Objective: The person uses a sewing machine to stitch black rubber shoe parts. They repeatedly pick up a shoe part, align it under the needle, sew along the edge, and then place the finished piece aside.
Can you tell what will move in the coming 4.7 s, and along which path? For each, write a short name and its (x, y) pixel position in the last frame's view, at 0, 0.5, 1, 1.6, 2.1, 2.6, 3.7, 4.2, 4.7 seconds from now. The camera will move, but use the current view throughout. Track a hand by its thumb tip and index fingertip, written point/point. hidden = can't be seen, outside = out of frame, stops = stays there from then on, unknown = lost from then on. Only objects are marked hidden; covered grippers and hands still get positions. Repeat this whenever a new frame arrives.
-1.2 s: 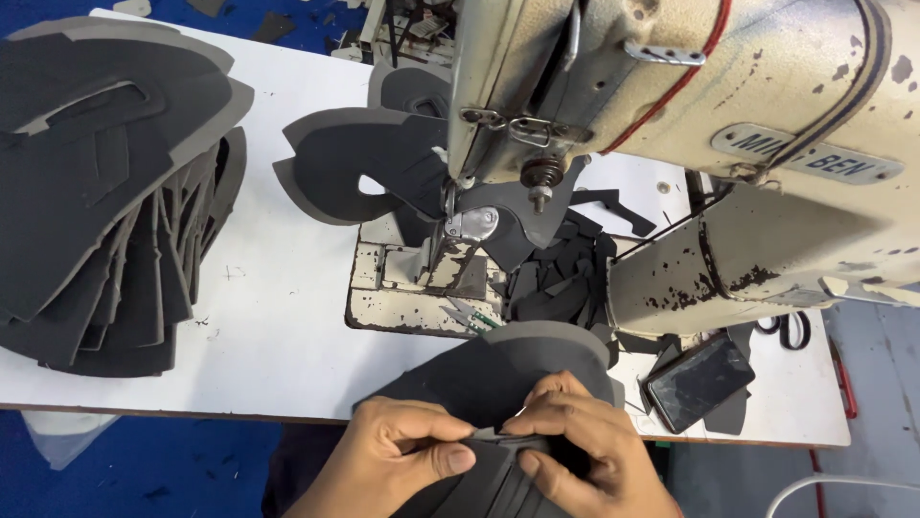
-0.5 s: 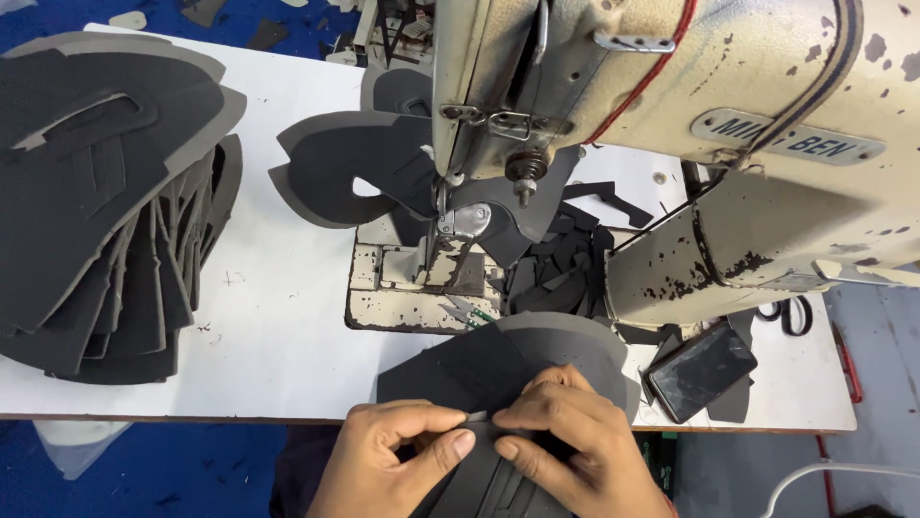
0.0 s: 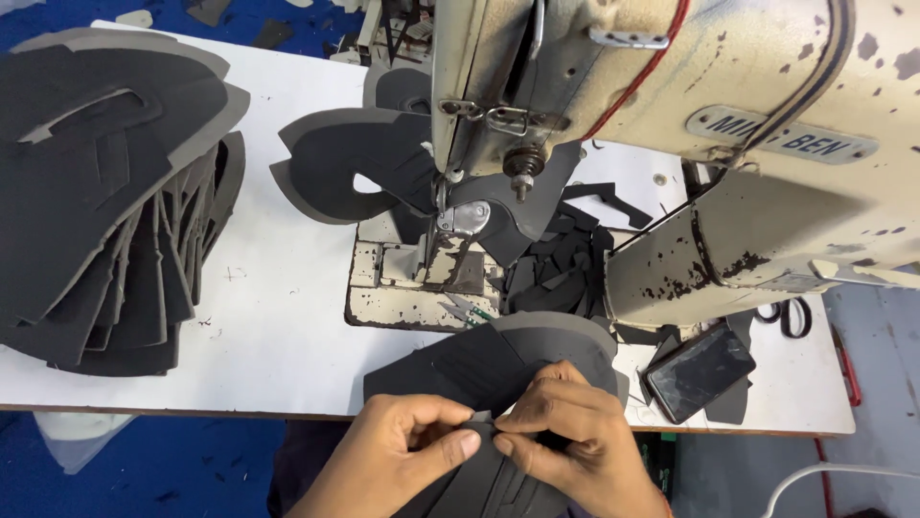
black rubber shoe upper with grey edge: (489, 396) (472, 302) (449, 276) (448, 287) (466, 278) (452, 270) (469, 262) (472, 268) (477, 251)
black rubber shoe upper with grey edge: (385, 163) (385, 163) (385, 163) (385, 163) (385, 163) (378, 177) (414, 112) stops
left hand: (476, 442)/(483, 424) (454, 279)/(450, 284) (437, 235)/(439, 233) (436, 246)/(435, 245) (444, 247)/(441, 244) (441, 234)/(438, 229) (446, 237)/(443, 232) (453, 229)/(450, 224) (452, 220)/(447, 223)
right hand: (499, 450)/(505, 426) (475, 301)/(474, 255) (465, 255)/(455, 217) (469, 273)/(461, 236) (760, 291)/(801, 298) (514, 179)/(520, 168) unknown

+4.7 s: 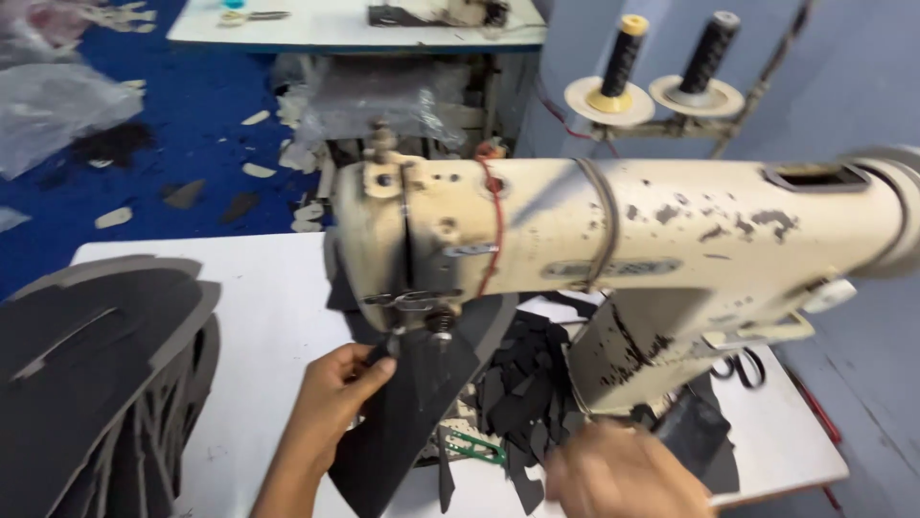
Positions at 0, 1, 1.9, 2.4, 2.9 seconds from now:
black rubber shoe upper with grey edge: (417, 386) (405, 401) (400, 390) (393, 377) (398, 363)
left hand: (389, 363)/(388, 364) (386, 383)/(380, 383) (384, 383)/(379, 370) (380, 378)/(373, 350) (379, 352)/(372, 328)
right hand: (536, 480)/(535, 441) (393, 430)/(407, 404) (396, 407)/(409, 375) (408, 384)/(417, 354) (411, 363)/(418, 349)

